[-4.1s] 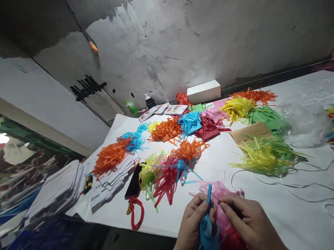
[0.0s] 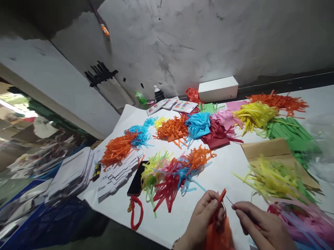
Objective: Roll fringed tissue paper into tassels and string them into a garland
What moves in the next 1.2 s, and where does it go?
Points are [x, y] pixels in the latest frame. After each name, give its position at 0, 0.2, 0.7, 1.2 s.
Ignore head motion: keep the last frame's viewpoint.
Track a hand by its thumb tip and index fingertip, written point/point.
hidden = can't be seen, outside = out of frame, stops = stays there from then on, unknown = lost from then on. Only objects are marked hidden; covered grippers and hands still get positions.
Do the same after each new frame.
orange tissue tassel: [219, 229] [222, 236] [226, 239] [225, 238]
metal needle: hidden [231, 205] [230, 212] [230, 211]
left hand: [218, 200]/[219, 204] [219, 204]/[221, 207] [221, 212]/[217, 212] [220, 211]/[216, 215]

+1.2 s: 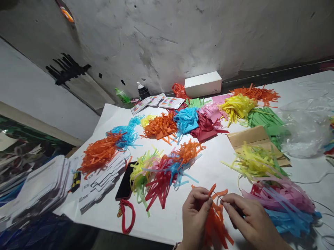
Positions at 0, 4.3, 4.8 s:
orange tissue tassel: [216, 221] [226, 169] [226, 169]
green tissue tassel: [140, 183] [182, 203] [209, 221]
left hand: [210, 198]/[206, 202] [180, 195]/[181, 187] [203, 201]/[203, 194]

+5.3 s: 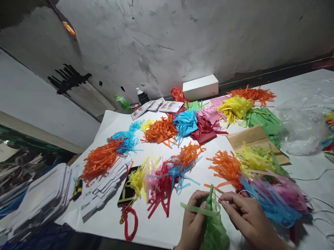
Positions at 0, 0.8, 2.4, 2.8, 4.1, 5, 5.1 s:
green tissue tassel: [214, 224] [207, 223] [238, 216] stops
yellow tissue tassel: [140, 177] [140, 177] [128, 193] [204, 226] [215, 223] [205, 216] [200, 217]
metal needle: [217, 197] hidden hidden [213, 203] [221, 196] hidden hidden
white string: [318, 205] [315, 209] hidden hidden [324, 213] hidden hidden
left hand: [205, 203]/[208, 196] [207, 214]/[216, 205] [124, 191]/[129, 185] [202, 210]/[208, 206] [215, 201]/[212, 200] [227, 214]/[231, 215] [234, 221]/[234, 216]
right hand: [222, 203]/[219, 210] [218, 207]/[210, 204] unknown

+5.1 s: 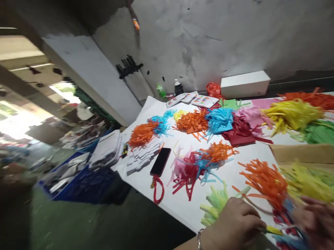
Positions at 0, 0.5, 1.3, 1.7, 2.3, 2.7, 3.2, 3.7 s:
yellow tissue tassel: [224, 213] outside stops
pink tissue tassel: [180, 167] [178, 166] [257, 210] [269, 225] [261, 223] [262, 229] [261, 233] [265, 229]
metal needle: hidden hidden [281, 210] [276, 210] [269, 210] hidden hidden hidden
left hand: [268, 235]/[269, 231] [174, 162]/[173, 164] [250, 214]/[254, 197] [266, 209]/[262, 205] [263, 209]/[255, 207] [268, 219]/[256, 215] [268, 220]/[258, 218] [264, 215]/[257, 217]

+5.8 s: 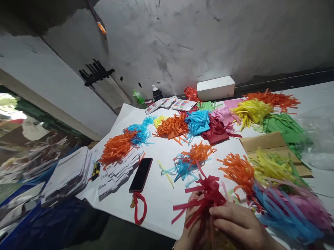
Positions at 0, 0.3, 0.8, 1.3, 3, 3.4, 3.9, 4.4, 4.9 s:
dark red tissue tassel: [206, 199] [222, 198] [223, 208] [225, 211] [246, 227] stops
blue tissue tassel: [184, 167] [184, 167] [184, 167] [184, 167] [184, 167] [183, 175] [210, 189] [218, 215] [226, 208]
orange tissue tassel: [199, 153] [199, 153] [199, 153] [199, 153] [199, 153] [199, 153] [199, 153] [194, 158] [186, 164]
metal needle: hidden hidden [234, 193] [228, 199] [261, 186] [244, 193] hidden hidden hidden
left hand: [207, 193]/[209, 190] [186, 184]/[183, 180] [218, 198]/[219, 200] [219, 201]/[218, 205] [177, 179]/[185, 171] [176, 174]/[177, 175] [203, 187]/[204, 186] unknown
right hand: [221, 232]/[211, 227] [242, 197]/[239, 207] [236, 200]/[233, 204] [231, 206]/[226, 211] [258, 199]/[257, 195] [246, 205]/[243, 204] [214, 219]/[206, 217] [247, 241]/[244, 244] [240, 204]/[238, 210]

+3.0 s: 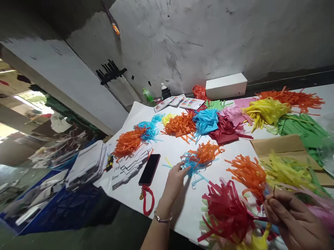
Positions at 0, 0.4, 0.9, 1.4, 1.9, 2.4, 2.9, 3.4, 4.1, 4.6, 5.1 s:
blue tissue tassel: [191, 165] [190, 173] [218, 189] [229, 217] [238, 210] [233, 207] [232, 203] [233, 202] [232, 193] [234, 190] [234, 190]
orange tissue tassel: [205, 153] [205, 153] [205, 153] [200, 158] [194, 163] [194, 163] [194, 163] [194, 163] [189, 160] [200, 180] [223, 219]
metal needle: [274, 191] [254, 197] hidden hidden hidden [240, 200] [241, 203] hidden hidden hidden [236, 200]
left hand: [184, 176]/[192, 169] [183, 172]/[184, 172] [210, 187]/[211, 185] unknown
right hand: [270, 204]/[268, 200] [256, 209]/[253, 208] [221, 219]/[213, 217] [257, 246]/[253, 248] [250, 208]/[247, 213] [246, 212]/[237, 207] [244, 209]/[241, 217] [244, 205]/[241, 209] [267, 209]/[255, 201] [250, 210]/[240, 199] [243, 205]/[237, 211]

